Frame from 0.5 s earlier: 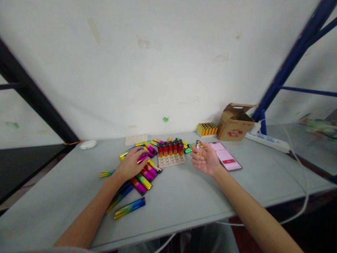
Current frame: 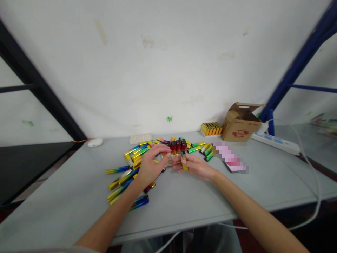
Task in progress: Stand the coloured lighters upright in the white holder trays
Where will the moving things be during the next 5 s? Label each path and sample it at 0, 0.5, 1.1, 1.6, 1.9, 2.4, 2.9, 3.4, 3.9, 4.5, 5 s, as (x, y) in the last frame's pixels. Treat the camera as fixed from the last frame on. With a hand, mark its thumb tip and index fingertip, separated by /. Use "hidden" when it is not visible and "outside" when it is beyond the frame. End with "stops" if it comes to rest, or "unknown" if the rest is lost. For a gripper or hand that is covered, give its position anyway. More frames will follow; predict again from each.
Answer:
silver and gold lighter: (184, 162) (184, 163) (183, 163) (197, 149) (197, 139) (194, 146) (190, 148) (190, 149) (191, 148) (189, 149) (186, 150)
left hand: (169, 153)/(170, 153) (180, 157)/(179, 158) (179, 159)/(179, 169) (171, 159)/(172, 160) (169, 158)/(170, 159) (170, 160)/(171, 161) stops
right hand: (182, 162)/(176, 162) (181, 163)/(178, 167) (179, 167)/(178, 175) (199, 141)/(196, 156) (198, 128)/(198, 146) (191, 138)/(194, 150) (189, 142)/(190, 153) (189, 140)/(190, 154) (189, 142)/(191, 153) (189, 141)/(188, 153) (185, 150)/(178, 147)

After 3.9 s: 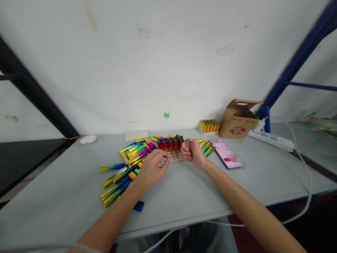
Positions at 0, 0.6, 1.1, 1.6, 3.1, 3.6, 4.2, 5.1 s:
left hand: (166, 159)/(168, 160) (167, 159)/(169, 160) (167, 158)/(168, 159) (163, 155)/(163, 156) (165, 160)/(160, 145) (153, 145)/(152, 142) (145, 150)/(146, 149) (156, 161)/(158, 157)
right hand: (186, 139)/(188, 150) (186, 138)/(185, 151) (182, 147)/(175, 145) (187, 141)/(182, 140) (184, 149)/(184, 144) (184, 150)/(183, 145) stops

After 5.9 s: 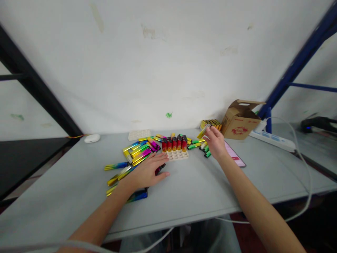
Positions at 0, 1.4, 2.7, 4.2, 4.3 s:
silver and gold lighter: (203, 132) (180, 145) (181, 148) stops
left hand: (168, 174)/(170, 160) (168, 167)/(172, 166) (165, 166)/(169, 162) stops
right hand: (206, 128)/(206, 128) (182, 148)/(180, 143) (192, 148)/(184, 142) (198, 133)/(195, 134) (198, 133)/(196, 134)

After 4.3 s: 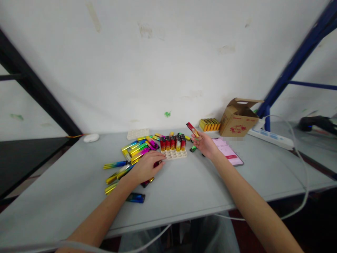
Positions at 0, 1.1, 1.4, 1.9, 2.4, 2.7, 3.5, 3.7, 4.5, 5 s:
red and gold lighter: (193, 130) (201, 135) (206, 134) (203, 137) (203, 138) stops
white holder tray with red lighters: (174, 153) (174, 154) (175, 158) (175, 158) (176, 160) (176, 161) (180, 162) (179, 162) (177, 160) (180, 162)
left hand: (164, 162)/(167, 160) (163, 165)/(165, 163) (163, 167)/(164, 170) (165, 169)/(164, 172) (165, 169)/(166, 174) (166, 171)/(166, 176) (167, 170)/(168, 173) (166, 168)/(167, 170) (166, 168)/(169, 171) (166, 169)/(169, 173)
right hand: (196, 132)/(194, 132) (199, 133)/(195, 134) (204, 130)/(200, 131) (203, 129)/(198, 132) (203, 129)/(197, 133) (203, 129)/(197, 133) (204, 128)/(195, 131) (200, 127)/(196, 134) (202, 127)/(196, 136) (205, 126)/(199, 139)

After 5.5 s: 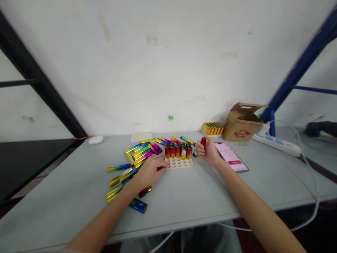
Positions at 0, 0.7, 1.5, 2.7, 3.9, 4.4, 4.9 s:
silver and gold lighter: (184, 153) (184, 153) (184, 153) (184, 153) (184, 153) (181, 150) (180, 147)
red and gold lighter: (204, 144) (201, 145) (199, 143) (164, 152) stops
white holder tray with red lighters: (179, 162) (179, 161) (176, 159) (171, 161) (171, 161) (171, 161) (175, 159)
left hand: (166, 168)/(170, 170) (166, 166)/(170, 168) (165, 165)/(168, 166) (159, 158)/(161, 159) (161, 158)/(162, 156) (164, 162)/(161, 156) (165, 163)/(162, 157)
right hand: (202, 135)/(204, 147) (199, 137)/(201, 147) (198, 139)/(196, 141) (166, 155)/(166, 147) (193, 139)/(189, 137) (181, 147)/(180, 144) (181, 142)/(182, 139)

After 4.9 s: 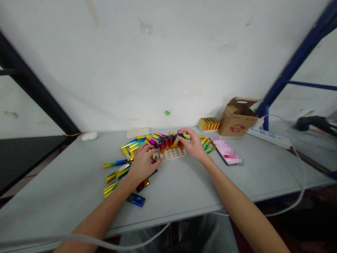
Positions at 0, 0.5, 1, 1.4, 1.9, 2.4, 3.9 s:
silver and gold lighter: (177, 141) (195, 140) (188, 145) (189, 146) (188, 146) hidden hidden
white holder tray with red lighters: (173, 153) (174, 153) (175, 152) (174, 153) (176, 157) (176, 161) (174, 152)
left hand: (162, 158)/(159, 152) (159, 153)/(157, 158) (169, 175)/(174, 165) (168, 174)/(172, 171) (162, 169)/(174, 171) (162, 170)/(174, 172) (168, 167)/(172, 162)
right hand: (178, 137)/(179, 134) (195, 131)/(198, 126) (191, 138)/(191, 138) (191, 138)/(188, 138) (186, 136)/(184, 136) (185, 145)/(179, 141) (187, 138)/(184, 129)

